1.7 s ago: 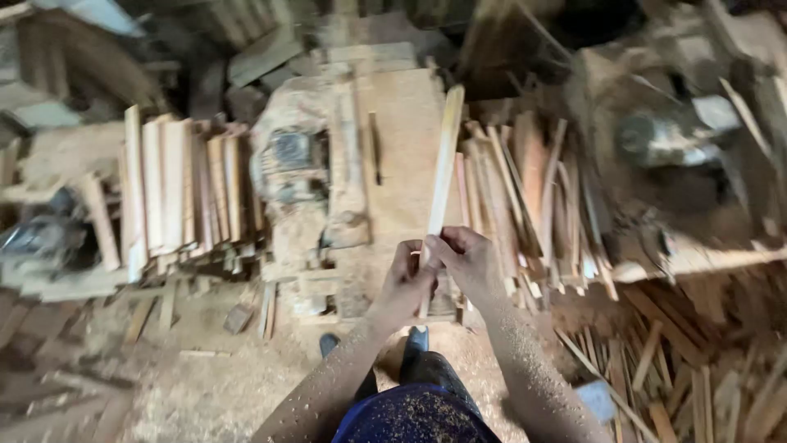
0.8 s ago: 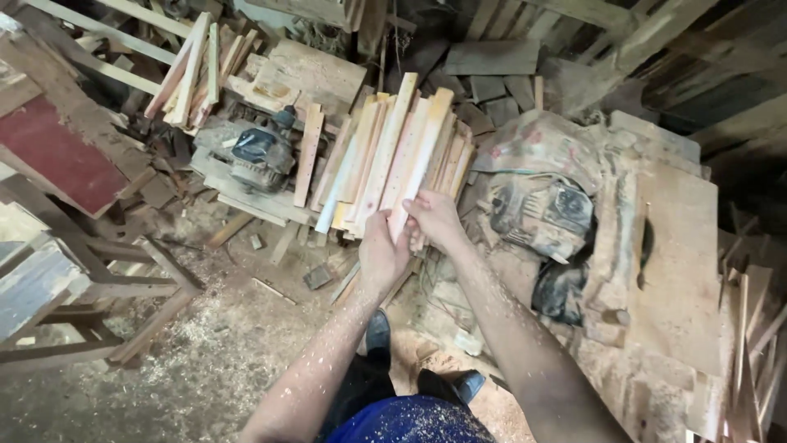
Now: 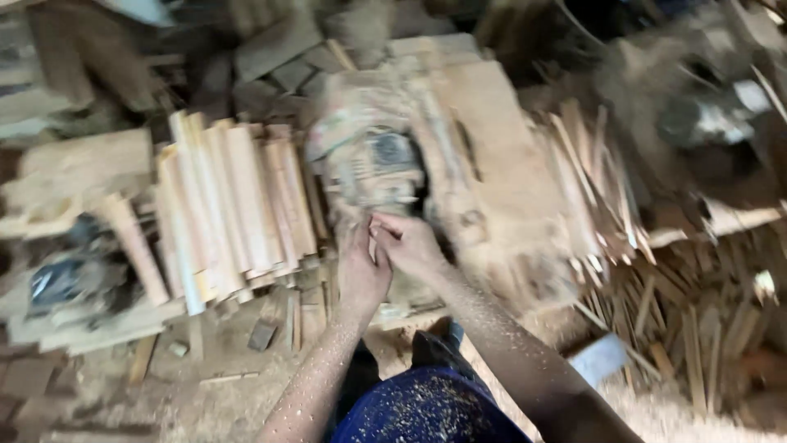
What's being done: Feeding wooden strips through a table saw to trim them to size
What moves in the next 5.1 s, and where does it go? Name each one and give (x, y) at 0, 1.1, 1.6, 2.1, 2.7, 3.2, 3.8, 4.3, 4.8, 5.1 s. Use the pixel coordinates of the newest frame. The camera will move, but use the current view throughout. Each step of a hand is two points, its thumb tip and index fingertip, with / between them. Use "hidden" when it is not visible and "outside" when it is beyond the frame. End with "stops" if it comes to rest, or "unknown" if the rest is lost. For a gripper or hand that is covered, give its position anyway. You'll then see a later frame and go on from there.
wooden strip with reddish-brown face: hidden (551, 174) (538, 216) (490, 230) (475, 210) (471, 184) (459, 154) (527, 258) (507, 247) (494, 236)
left hand: (377, 246)/(371, 215) (589, 224)/(569, 209) (557, 258)/(542, 256) (556, 307)/(523, 282) (522, 312)/(500, 257) (502, 271)/(487, 227) (497, 218)/(479, 199) (557, 300)/(545, 311) (571, 292)/(525, 268) (570, 324)/(523, 275)
right hand: (372, 231)/(368, 211) (554, 212)/(554, 210) (547, 220)/(546, 222) (474, 216)/(474, 212) (457, 198)/(460, 194) (476, 222)/(477, 218) (465, 191)/(468, 186) (531, 265)/(524, 248) (491, 231)/(492, 227) (474, 221)/(477, 216)

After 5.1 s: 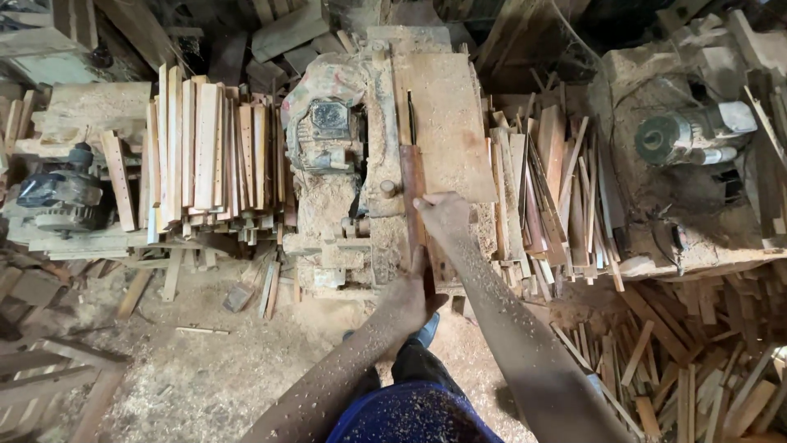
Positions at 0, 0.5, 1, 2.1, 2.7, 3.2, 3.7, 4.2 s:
wooden strip with reddish-brown face: (417, 215) (410, 190) (411, 161) (527, 180) (402, 147) (216, 145) (187, 137) (187, 137)
thin reddish-brown offcut: hidden hidden hidden (573, 163) hidden hidden hidden (594, 162)
left hand: (451, 303)/(419, 248) (428, 287)/(414, 235) (424, 238)/(417, 191) (518, 236)/(507, 229) (368, 203)/(385, 208) (214, 202)/(211, 193) (207, 189)/(191, 178) (378, 181)/(378, 166)
right hand: (409, 202)/(417, 199) (410, 188)/(414, 183) (418, 197)/(419, 193) (565, 197)/(570, 193) (384, 183)/(396, 196) (214, 174)/(229, 179) (205, 175)/(214, 156) (378, 164)/(379, 150)

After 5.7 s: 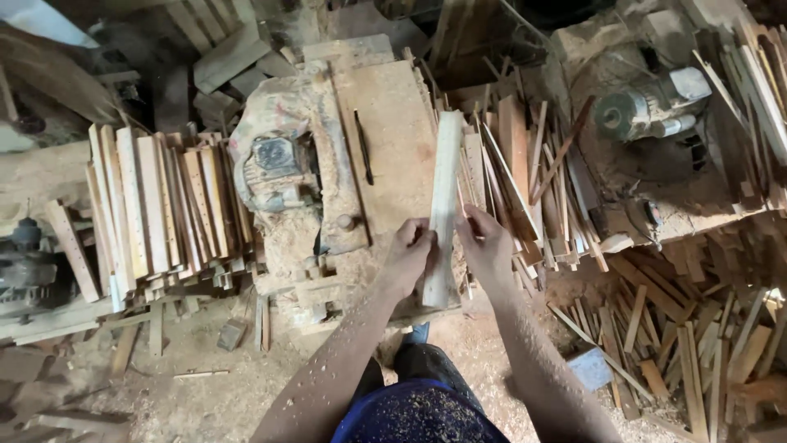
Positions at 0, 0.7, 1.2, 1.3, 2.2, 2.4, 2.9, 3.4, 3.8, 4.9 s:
whitish wooden strip: (444, 207) (381, 256) (375, 239) (377, 235) (363, 175) (355, 169) (384, 286) (390, 249) (375, 257) (362, 183)
left hand: (435, 232)/(438, 229) (393, 293)/(378, 292) (406, 349)/(376, 291) (406, 344)/(379, 286) (374, 257)/(364, 214) (376, 238)/(362, 205) (391, 326)/(393, 344) (411, 312)/(402, 296) (419, 342)/(384, 291) (383, 265)/(370, 217)
right hand: (460, 216)/(466, 206) (378, 240)/(384, 229) (377, 224)/(380, 218) (377, 217)/(382, 212) (376, 211)/(378, 205) (363, 195)/(368, 190) (403, 288)/(386, 269) (389, 228)/(387, 233) (373, 236)/(378, 227) (382, 217)/(383, 209)

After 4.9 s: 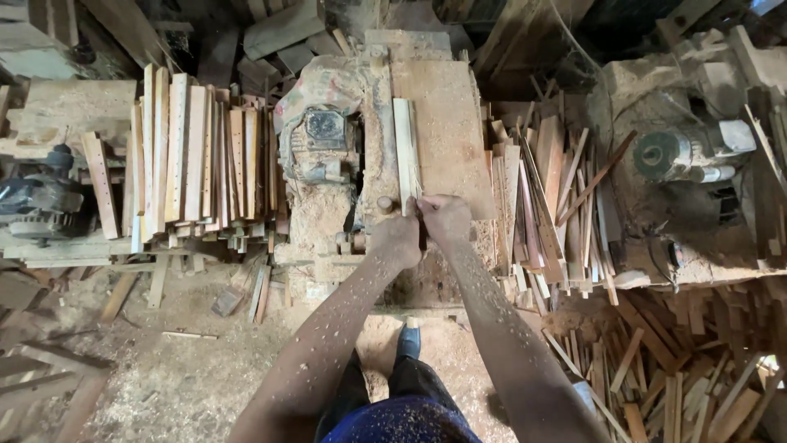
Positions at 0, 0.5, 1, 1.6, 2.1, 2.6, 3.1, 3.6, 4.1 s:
whitish wooden strip: (407, 166) (408, 210) (521, 225) (426, 165) (211, 154) (162, 129) (163, 143) stops
thin pale offcut: hidden hidden (534, 189) (573, 193) stops
cream wooden strip: hidden hidden hidden hidden hidden hidden hidden (510, 178) (500, 199)
left hand: (414, 249)/(408, 201) (423, 284)/(413, 260) (514, 284)/(504, 269) (428, 257)/(403, 244) (222, 220)/(209, 219) (180, 199)/(162, 176) (241, 188)/(232, 162) (459, 230)/(454, 200) (504, 233)/(498, 216)
right hand: (417, 204)/(418, 197) (430, 261)/(432, 268) (567, 231)/(569, 236) (416, 218)/(421, 208) (227, 194)/(242, 184) (169, 172)/(169, 144) (248, 181)/(247, 157) (461, 204)/(463, 192) (500, 243)/(503, 240)

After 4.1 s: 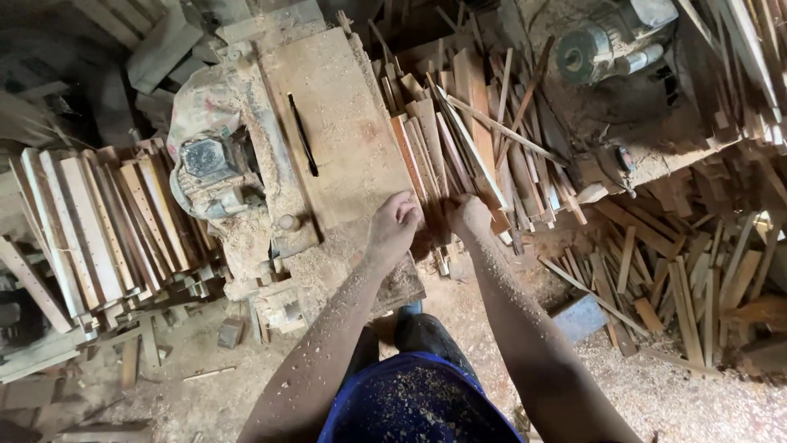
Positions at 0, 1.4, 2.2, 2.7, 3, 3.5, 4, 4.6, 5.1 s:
cream wooden strip: (432, 160) (444, 165) (364, 248) (328, 247) (319, 223) (304, 198) (295, 160) (310, 298) (330, 264)
left hand: (420, 211)/(413, 193) (408, 210)/(407, 196) (374, 272)/(370, 273) (373, 359)/(329, 294) (355, 319)/(332, 265) (337, 282)/(317, 231) (328, 222)/(319, 201) (308, 309)/(329, 349) (365, 319)/(340, 285)
right hand: (447, 205)/(452, 199) (452, 197)/(457, 204) (351, 213)/(357, 214) (334, 204)/(335, 198) (318, 193)/(325, 187) (340, 225)/(343, 215) (324, 191)/(325, 186) (317, 292)/(310, 261) (334, 237)/(339, 229)

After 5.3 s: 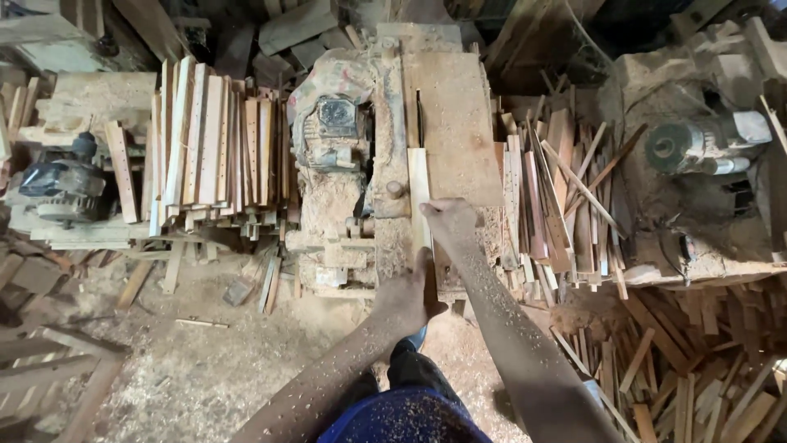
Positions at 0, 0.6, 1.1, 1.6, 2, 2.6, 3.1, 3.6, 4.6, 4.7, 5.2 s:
cream wooden strip: (422, 221) (419, 182) (415, 145) (443, 235) (522, 207) (357, 142) (174, 124) (178, 122) hidden hidden hidden
thin cream offcut: hidden hidden hidden (452, 232) (563, 176) hidden hidden hidden hidden hidden hidden
left hand: (451, 312)/(427, 252) (432, 270)/(418, 217) (428, 203)/(416, 173) (456, 293)/(440, 282) (511, 263)/(500, 247) (368, 221)/(349, 215) (187, 186)/(174, 184) (186, 181)/(179, 169) (487, 213)/(484, 191) (499, 218)/(496, 196) (507, 223)/(503, 209)
right hand: (416, 208)/(422, 204) (427, 190)/(424, 194) (426, 177)/(424, 176) (454, 268)/(448, 263) (557, 228)/(543, 222) (355, 192)/(360, 183) (191, 163)/(199, 159) (178, 162)/(176, 147) (497, 196)/(499, 185) (512, 201)/(512, 193) (500, 234)/(504, 229)

